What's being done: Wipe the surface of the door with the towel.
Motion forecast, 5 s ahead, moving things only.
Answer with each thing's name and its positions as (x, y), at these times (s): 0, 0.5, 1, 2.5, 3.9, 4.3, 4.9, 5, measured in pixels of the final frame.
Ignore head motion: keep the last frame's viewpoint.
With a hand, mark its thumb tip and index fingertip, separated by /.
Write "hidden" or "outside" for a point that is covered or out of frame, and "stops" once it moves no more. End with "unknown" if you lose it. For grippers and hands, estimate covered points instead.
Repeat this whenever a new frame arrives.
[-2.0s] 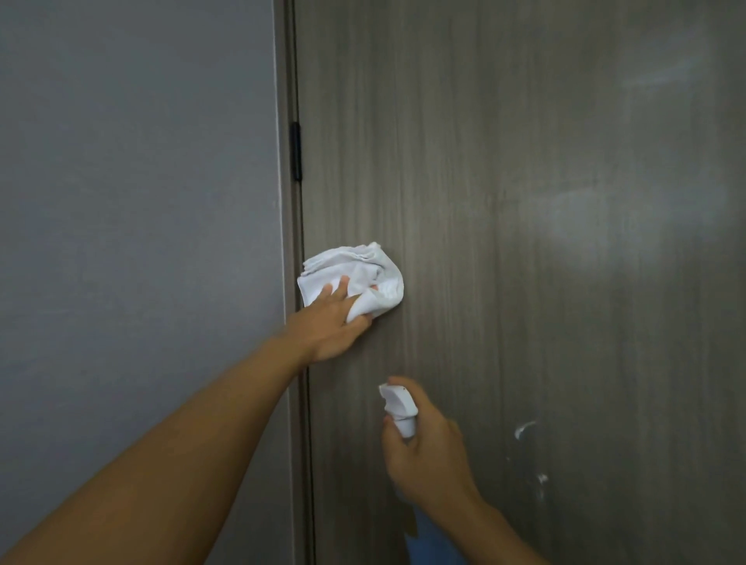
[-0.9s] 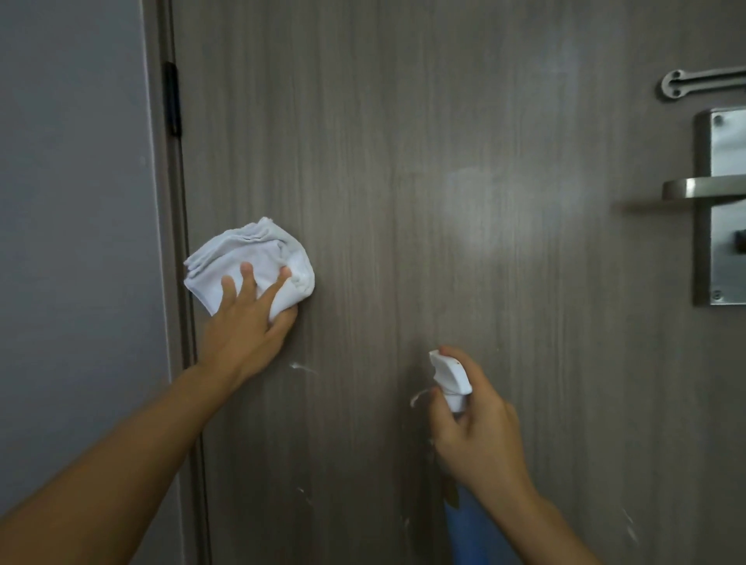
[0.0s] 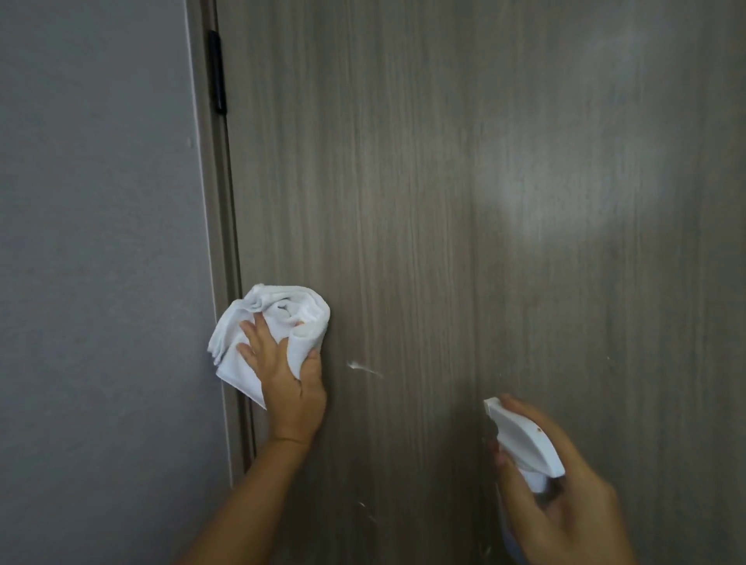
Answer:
white folded towel: (270, 334) (424, 367) (636, 348) (298, 363) (670, 342) (555, 309) (645, 319) (700, 329)
blue spray bottle with white nozzle: (534, 479) (656, 480) outside (597, 491) outside outside outside outside
left hand: (302, 338)/(257, 309) (498, 359)/(455, 327) (735, 376)/(699, 324) (354, 358)/(319, 336) (695, 404)/(727, 343) (614, 361)/(588, 307) outside/(721, 300) outside
right hand: (495, 469)/(503, 408) (597, 429)/(612, 383) outside (554, 480)/(559, 417) outside outside outside outside

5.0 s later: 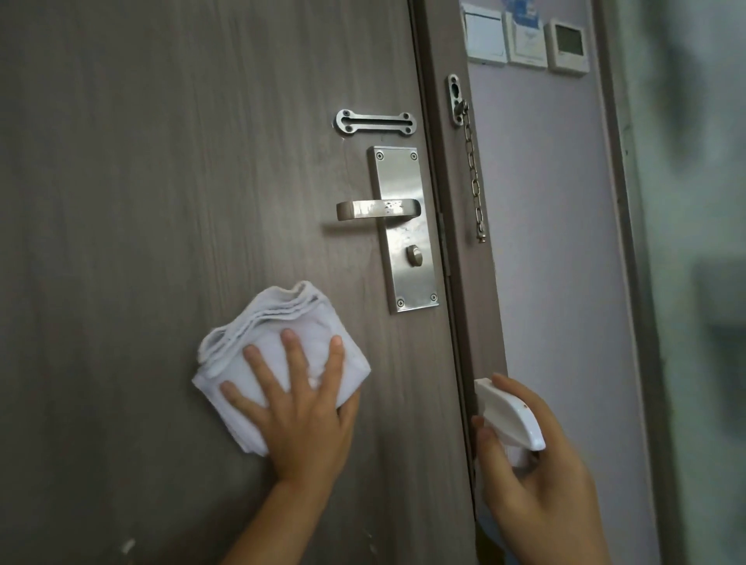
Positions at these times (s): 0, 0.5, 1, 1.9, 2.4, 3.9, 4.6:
white folded towel: (281, 361) (418, 363) (310, 401) outside outside outside (224, 511)
blue spray bottle with white nozzle: (516, 454) (524, 440) (422, 500) outside outside outside outside
left hand: (348, 385)/(329, 338) (460, 415)/(455, 374) (311, 463)/(322, 417) outside outside (171, 561)/(123, 523) outside/(246, 516)
right hand: (466, 442)/(491, 395) (478, 435)/(489, 386) (379, 493)/(395, 429) outside outside outside outside/(311, 537)

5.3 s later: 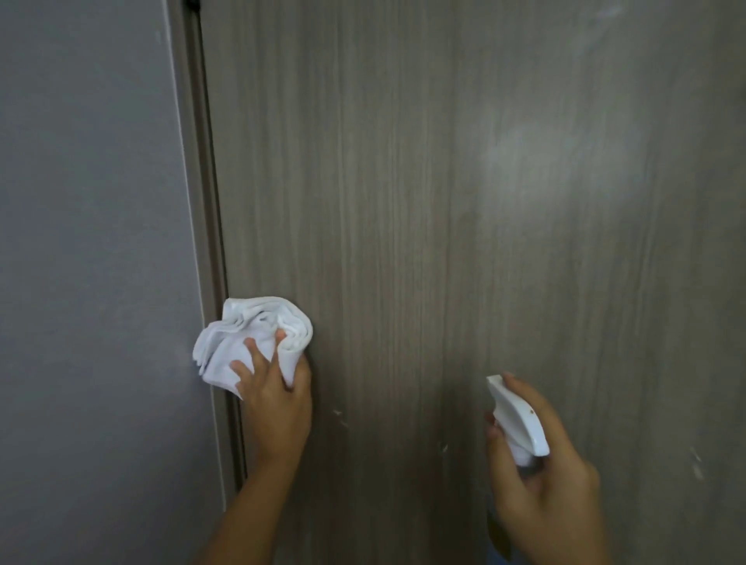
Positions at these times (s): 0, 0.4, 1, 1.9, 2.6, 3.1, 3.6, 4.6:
white folded towel: (253, 341) (338, 354) (627, 360) (717, 401) (306, 347) (262, 337) (263, 338) (260, 403)
blue spray bottle with white nozzle: (522, 457) (654, 480) outside outside (552, 536) (348, 507) (374, 501) outside
left hand: (298, 358)/(268, 331) (399, 365)/(362, 332) (711, 406)/(686, 348) (699, 450)/(716, 418) (331, 396)/(329, 357) (260, 372)/(260, 374) (265, 373)/(266, 363) (308, 398)/(271, 371)
right hand: (488, 444)/(502, 387) (601, 461)/(627, 404) outside outside (500, 511)/(511, 471) (325, 502)/(326, 445) (353, 493)/(357, 442) outside/(436, 508)

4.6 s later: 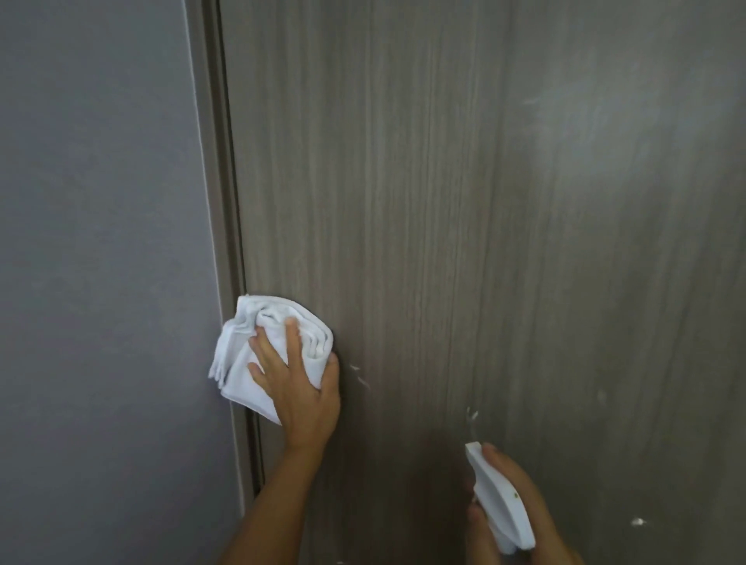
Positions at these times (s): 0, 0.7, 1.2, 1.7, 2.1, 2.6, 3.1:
white folded towel: (272, 351) (420, 382) (407, 360) (277, 334) (282, 345) (467, 343) (458, 335)
blue spray bottle with white nozzle: (507, 543) (617, 461) (610, 509) (638, 508) (657, 508) outside outside
left hand: (324, 350)/(285, 318) (491, 387)/(446, 346) (443, 401)/(437, 355) (315, 353)/(290, 311) (335, 340)/(290, 316) (552, 357)/(501, 308) (452, 350)/(436, 297)
right hand: (472, 552)/(465, 475) (577, 432)/(583, 376) (565, 480)/(566, 409) unknown

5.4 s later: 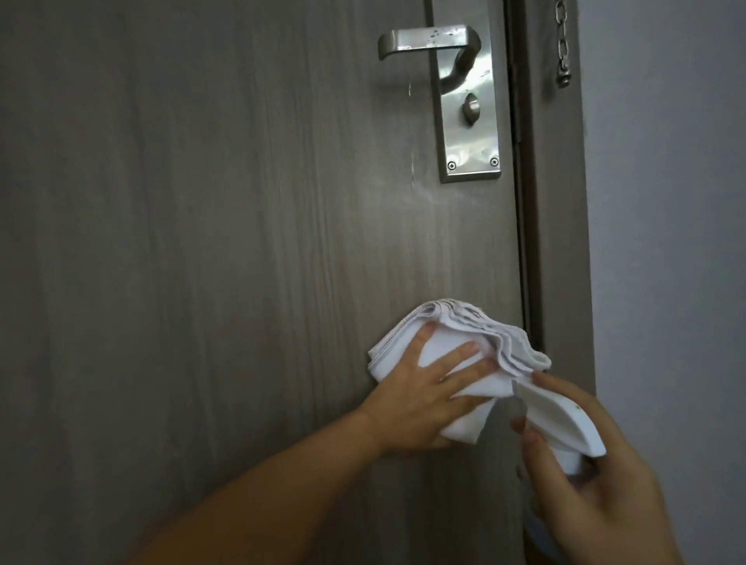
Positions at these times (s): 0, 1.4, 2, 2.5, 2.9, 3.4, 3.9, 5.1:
white folded towel: (455, 361) (15, 408) (138, 400) (364, 340) (478, 344) (369, 422) (270, 409) (315, 432)
blue spray bottle with white nozzle: (568, 461) (288, 502) (420, 482) (573, 481) (604, 470) (518, 484) (522, 485) (408, 509)
left hand: (458, 425)/(486, 378) (58, 446)/(62, 398) (218, 373)/(174, 354) (430, 372)/(404, 315) (537, 405)/(526, 346) (366, 482)/(398, 437) (320, 440)/(308, 395) (320, 491)/(335, 451)
right hand: (525, 417)/(538, 371) (267, 496)/(267, 445) (399, 478)/(392, 426) (524, 449)/(538, 406) (550, 430)/(574, 391) (481, 472)/(493, 418) (479, 473)/(493, 425) (369, 499)/(378, 447)

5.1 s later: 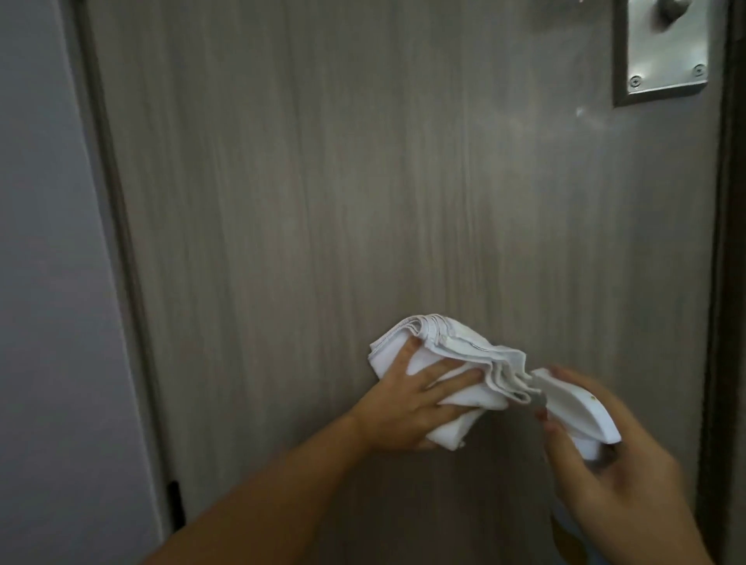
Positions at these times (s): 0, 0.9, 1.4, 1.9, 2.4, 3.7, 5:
white folded towel: (449, 373) (168, 388) (163, 386) (169, 411) (175, 435) (410, 417) (396, 428)
blue spray bottle with white nozzle: (586, 447) (226, 514) (194, 529) (242, 521) (272, 520) outside outside
left hand: (456, 427)/(469, 393) (197, 412)/(189, 375) (171, 414)/(171, 375) unknown
right hand: (537, 433)/(546, 385) (172, 519)/(226, 471) (180, 525)/(184, 469) (227, 512)/(231, 466) (253, 503)/(270, 462) outside/(549, 520) outside/(551, 536)

